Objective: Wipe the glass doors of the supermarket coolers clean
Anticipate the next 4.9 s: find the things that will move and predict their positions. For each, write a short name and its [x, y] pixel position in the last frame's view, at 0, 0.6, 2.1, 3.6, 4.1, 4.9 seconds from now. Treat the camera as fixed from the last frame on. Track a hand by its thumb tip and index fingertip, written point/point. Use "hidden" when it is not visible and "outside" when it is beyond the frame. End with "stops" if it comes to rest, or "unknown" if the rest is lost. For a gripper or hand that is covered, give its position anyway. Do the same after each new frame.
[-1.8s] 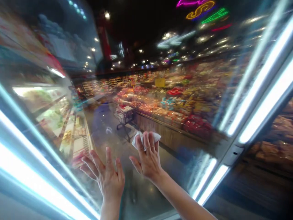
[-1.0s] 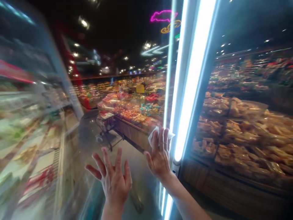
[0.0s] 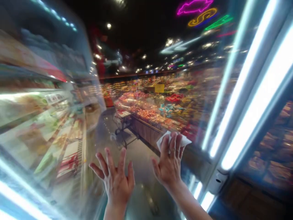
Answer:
white paper wipe: [173, 141] [107, 152] [151, 138] [157, 102] [75, 88] [30, 64]
left hand: [126, 163]/[122, 149] [82, 170]/[66, 160] [123, 163]/[116, 153] [105, 133]/[94, 112] [56, 133]/[31, 111] [36, 118]/[4, 89]
right hand: [151, 153]/[166, 137] [95, 163]/[94, 149] [136, 156]/[139, 140] [132, 123]/[146, 94] [62, 131]/[59, 92] [30, 124]/[17, 71]

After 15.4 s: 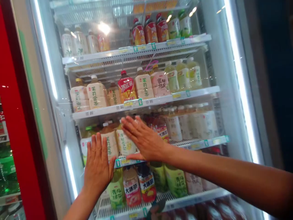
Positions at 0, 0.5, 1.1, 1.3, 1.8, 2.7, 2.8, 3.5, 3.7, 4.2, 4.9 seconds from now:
white paper wipe: [133, 128] [136, 156] [176, 150] [184, 170] [187, 168] [225, 146] [224, 154] [181, 158] [177, 182] [179, 164] [183, 177]
left hand: [115, 157]/[106, 140] [113, 165]/[105, 151] [158, 180]/[157, 165] [159, 177]/[157, 163] [158, 181]/[157, 167] [159, 181]/[159, 167] [160, 181]/[160, 167] [159, 182]/[158, 169] [157, 183]/[157, 169] stops
right hand: [128, 170]/[121, 136] [129, 184]/[123, 151] [163, 168]/[169, 151] [167, 175]/[172, 157] [171, 177]/[179, 159] [203, 161]/[218, 143] [203, 163]/[216, 145] [164, 172]/[175, 154] [163, 186]/[168, 169] [164, 176]/[170, 160] [167, 181]/[170, 166]

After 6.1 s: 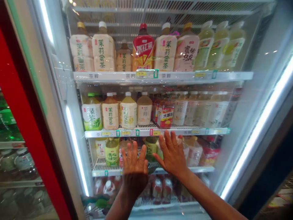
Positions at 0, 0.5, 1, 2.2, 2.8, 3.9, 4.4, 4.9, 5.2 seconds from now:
white paper wipe: [171, 143] [148, 93] [130, 82] [204, 107] [197, 111] [190, 112] [210, 108] [223, 125] [228, 121]
left hand: [143, 156]/[144, 144] [116, 113]/[108, 93] [114, 114]/[106, 93] [165, 123]/[172, 103] [163, 122]/[172, 103] [162, 123]/[168, 104] [162, 122]/[173, 103] [163, 122]/[175, 104] unknown
right hand: [152, 145]/[160, 130] [130, 117]/[131, 93] [117, 113]/[113, 75] [175, 128]/[192, 105] [183, 131]/[185, 106] [168, 138]/[175, 112] [182, 132]/[199, 104] [196, 137]/[212, 111] [196, 131]/[221, 104]

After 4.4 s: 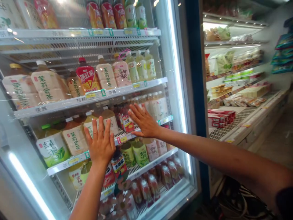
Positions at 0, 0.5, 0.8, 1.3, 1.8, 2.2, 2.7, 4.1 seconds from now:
white paper wipe: [138, 114] [149, 123] [152, 119] [125, 118] [125, 114] [130, 127] [132, 136] [110, 100]
right hand: [131, 136]/[129, 114] [141, 136]/[139, 116] [141, 131]/[142, 110] [118, 140]/[114, 117] [116, 135]/[117, 115] [120, 147]/[124, 128] [120, 152]/[122, 130] [99, 123]/[99, 94]

